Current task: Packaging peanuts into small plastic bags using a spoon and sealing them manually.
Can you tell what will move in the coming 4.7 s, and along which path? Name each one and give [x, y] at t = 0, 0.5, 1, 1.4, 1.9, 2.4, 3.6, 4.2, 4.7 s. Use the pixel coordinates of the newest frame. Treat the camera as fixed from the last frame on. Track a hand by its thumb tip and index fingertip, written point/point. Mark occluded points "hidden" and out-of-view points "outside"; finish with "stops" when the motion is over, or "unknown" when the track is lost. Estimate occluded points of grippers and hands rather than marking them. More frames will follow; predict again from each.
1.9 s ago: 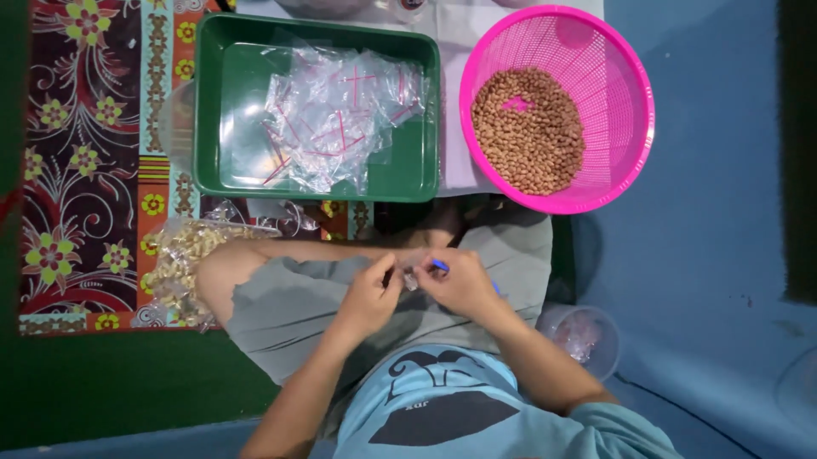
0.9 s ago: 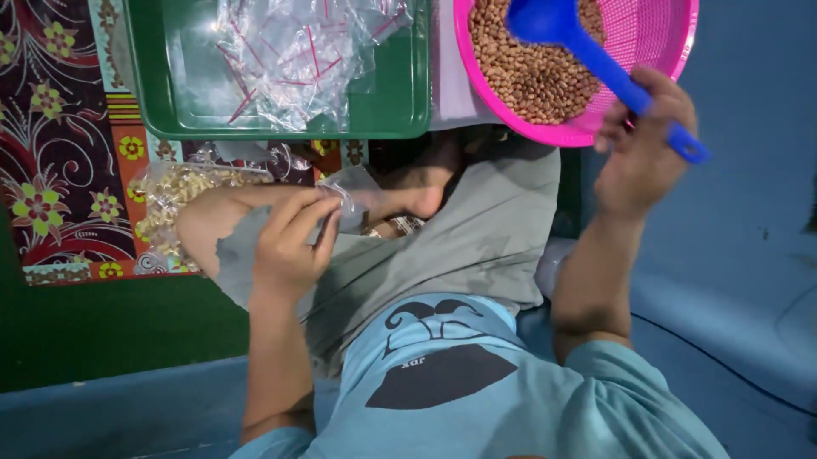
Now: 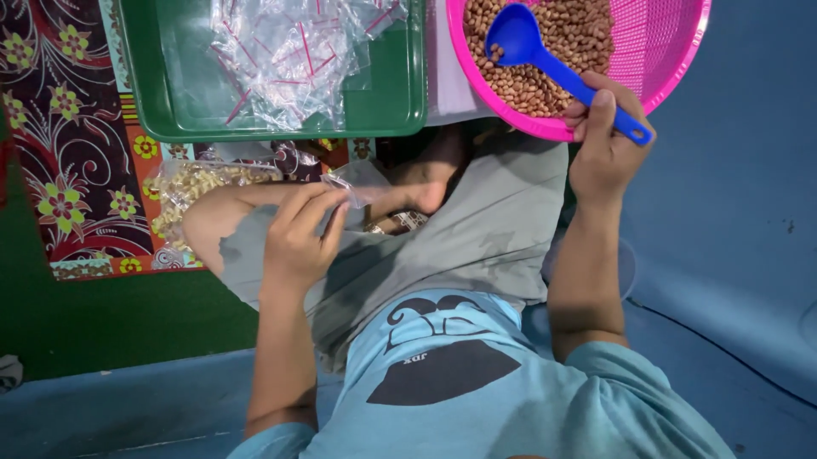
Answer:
blue plastic spoon: [564, 75] [526, 83] [400, 124] [514, 203] [431, 215] [454, 218] [554, 218] [555, 196] [530, 232]
small clear zip bag: [354, 185] [330, 106] [339, 100] [353, 163] [393, 230] [400, 228] hidden hidden hidden
left hand: [343, 205]/[343, 193] [328, 121]/[323, 111] [348, 109]/[325, 97] [366, 170]/[348, 172] [382, 232]/[382, 220] [395, 229]/[387, 228] [397, 207]/[389, 208] [290, 61]/[271, 53] [247, 76]/[240, 76]
right hand: [605, 93]/[591, 79] [597, 123]/[575, 98] [434, 188]/[429, 166] [571, 219]/[517, 209] [391, 228]/[392, 220] [402, 227]/[409, 225] [495, 199]/[511, 194] [509, 166]/[521, 167] [471, 214]/[479, 209]

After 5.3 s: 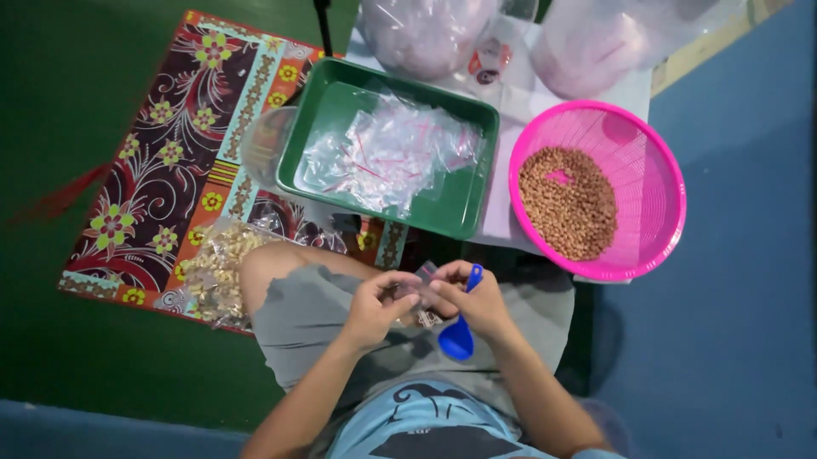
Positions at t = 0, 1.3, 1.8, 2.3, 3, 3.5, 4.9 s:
blue plastic spoon: [463, 315] [458, 297] [465, 294] [484, 302] [595, 199] [577, 202] [589, 216]
small clear zip bag: [423, 284] [424, 291] [429, 293] [436, 295] [384, 260] [386, 265] [427, 195]
left hand: [419, 301]/[416, 282] [422, 304]/[416, 296] [420, 295]/[418, 293] [414, 310]/[412, 306] [378, 278]/[377, 269] [381, 280]/[381, 270] [416, 206]/[420, 201]
right hand: [430, 286]/[434, 274] [419, 298]/[430, 289] [433, 297]/[438, 295] [437, 302]/[446, 298] [616, 224]/[610, 202] [600, 217]/[595, 206] [629, 247]/[616, 229]

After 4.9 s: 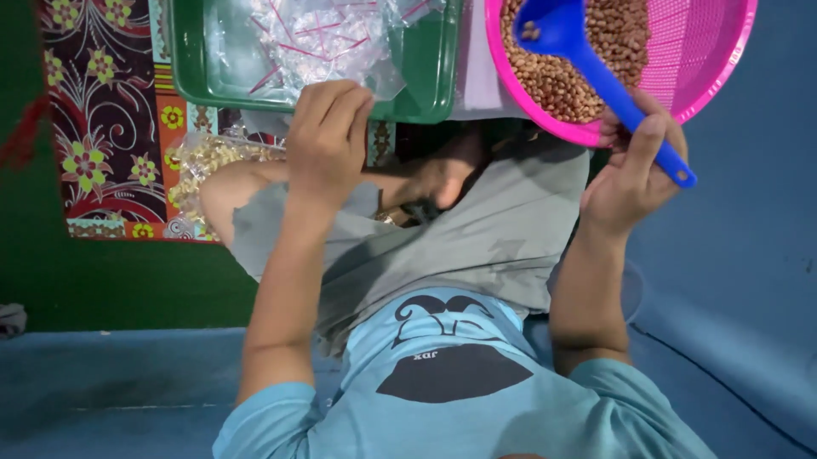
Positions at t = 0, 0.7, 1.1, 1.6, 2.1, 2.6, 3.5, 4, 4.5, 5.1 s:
blue plastic spoon: [603, 83] [450, 112] [534, 196] [464, 201] [457, 213] [479, 207] [595, 12] [539, 204] [501, 235] [495, 230]
small clear zip bag: [379, 84] [381, 74] [383, 124] [402, 217] [407, 220] [413, 218] hidden hidden hidden hidden
left hand: [369, 102]/[369, 95] [383, 92]/[366, 76] [386, 144]/[375, 140] [396, 218]/[394, 212] [411, 218]/[402, 214] [418, 227]/[411, 222] [412, 254]/[417, 232] [385, 211]/[388, 200] [273, 69]/[262, 67] [273, 69]/[266, 62]
right hand: [655, 120]/[640, 95] [471, 174]/[474, 147] [593, 191]/[566, 165] [418, 216]/[418, 208] [414, 218]/[416, 211] [440, 179]/[438, 177] outside [492, 196]/[492, 187] [442, 236]/[445, 224] [438, 238]/[434, 218]

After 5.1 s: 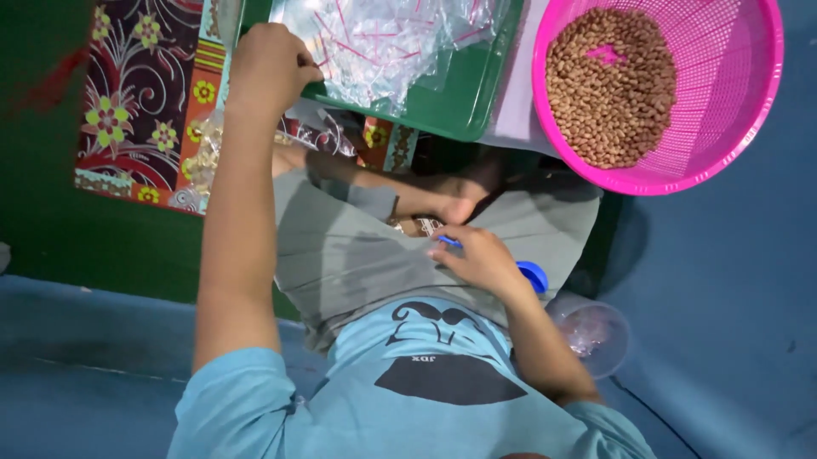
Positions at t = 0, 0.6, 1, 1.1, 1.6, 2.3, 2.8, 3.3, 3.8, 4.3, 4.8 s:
blue plastic spoon: [492, 259] [489, 259] [460, 236] [465, 236] [503, 222] [479, 232] [488, 228] [479, 227] [480, 241] [489, 238] [495, 246]
small clear zip bag: hidden [302, 48] [432, 245] [433, 241] [451, 219] [430, 222] [439, 225] [435, 226] [436, 227] [434, 214] [416, 207]
left hand: [310, 72]/[305, 65] [305, 59]/[302, 53] [421, 241]/[423, 239] [425, 239]/[427, 240] [440, 220]/[439, 213] [443, 238]/[432, 231] [438, 229]/[437, 226] [440, 232]/[435, 224] [436, 230]/[432, 222] [424, 229]/[429, 222] [406, 215]/[413, 204]
right hand: [437, 257]/[436, 238] [435, 259]/[432, 240] [435, 230]/[429, 203] [435, 231]/[427, 217] [462, 211]/[466, 208] [434, 232]/[441, 226] [447, 222]/[446, 220] [435, 225]/[439, 218] [437, 220]/[439, 218] [441, 217]/[447, 216] [510, 224]/[468, 213]

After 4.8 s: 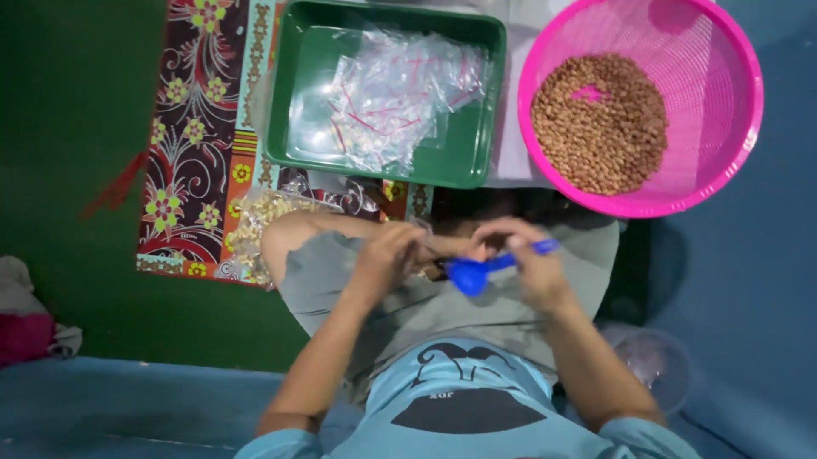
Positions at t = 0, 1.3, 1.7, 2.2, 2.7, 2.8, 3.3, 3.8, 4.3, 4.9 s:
blue plastic spoon: [500, 263] [630, 122] [527, 137] [530, 173] [494, 254] [491, 258] [493, 261] [491, 260] [481, 256] [570, 230]
small clear zip bag: [425, 236] [422, 137] [433, 130] [432, 149] [459, 255] [452, 266] [449, 269] [449, 265] [448, 261] hidden
left hand: [417, 244]/[422, 233] [418, 148]/[414, 140] [438, 143]/[426, 124] [433, 158]/[422, 150] [456, 266]/[443, 259] [454, 271]/[444, 262] [440, 265]/[444, 255] [443, 262]/[442, 262] [442, 262]/[443, 260] [440, 262]/[437, 252]
right hand: [510, 240]/[471, 235] [685, 144]/[665, 126] [574, 179]/[567, 156] [581, 237]/[561, 200] [463, 259]/[457, 243] [455, 265]/[452, 257] [456, 267]/[453, 262] [455, 260]/[456, 259] [447, 259]/[455, 261] [622, 177]/[633, 182]

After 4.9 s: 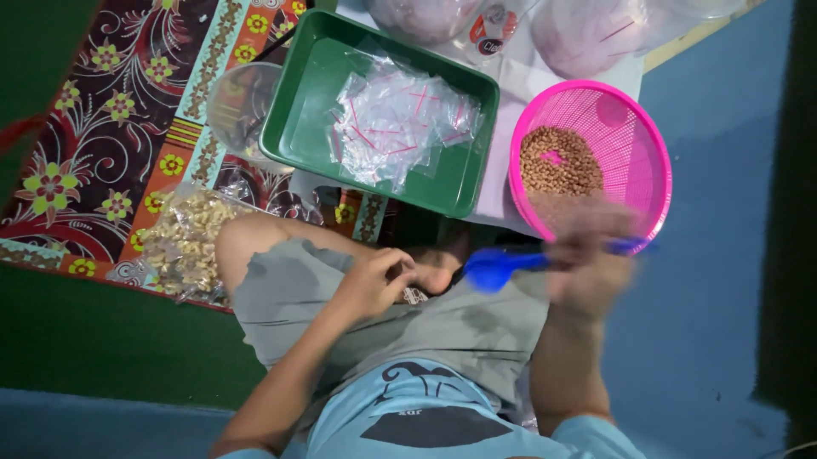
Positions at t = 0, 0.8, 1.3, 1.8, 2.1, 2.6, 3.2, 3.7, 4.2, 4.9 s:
blue plastic spoon: [543, 260] [511, 201] [491, 316] [484, 317] [484, 314] [468, 296] [470, 277] [476, 283] [498, 305] [588, 174]
small clear zip bag: hidden hidden hidden [365, 60] [360, 36] [423, 251] [429, 282] [428, 265] [424, 276] [425, 254]
left hand: [413, 278]/[410, 269] [404, 281]/[400, 275] [388, 111]/[385, 92] [365, 72]/[368, 72] [348, 35]/[350, 30] [416, 267]/[411, 260] [429, 285]/[425, 281] [424, 285]/[421, 281] [415, 284]/[419, 278] [412, 264]/[414, 256]
right hand: [590, 220]/[599, 225] [473, 213]/[471, 184] [433, 317]/[430, 296] [427, 320]/[424, 301] [429, 313]/[425, 298] [426, 283]/[434, 260] [429, 280]/[435, 275] [436, 278]/[441, 274] [472, 289]/[471, 280] [600, 190]/[600, 179]

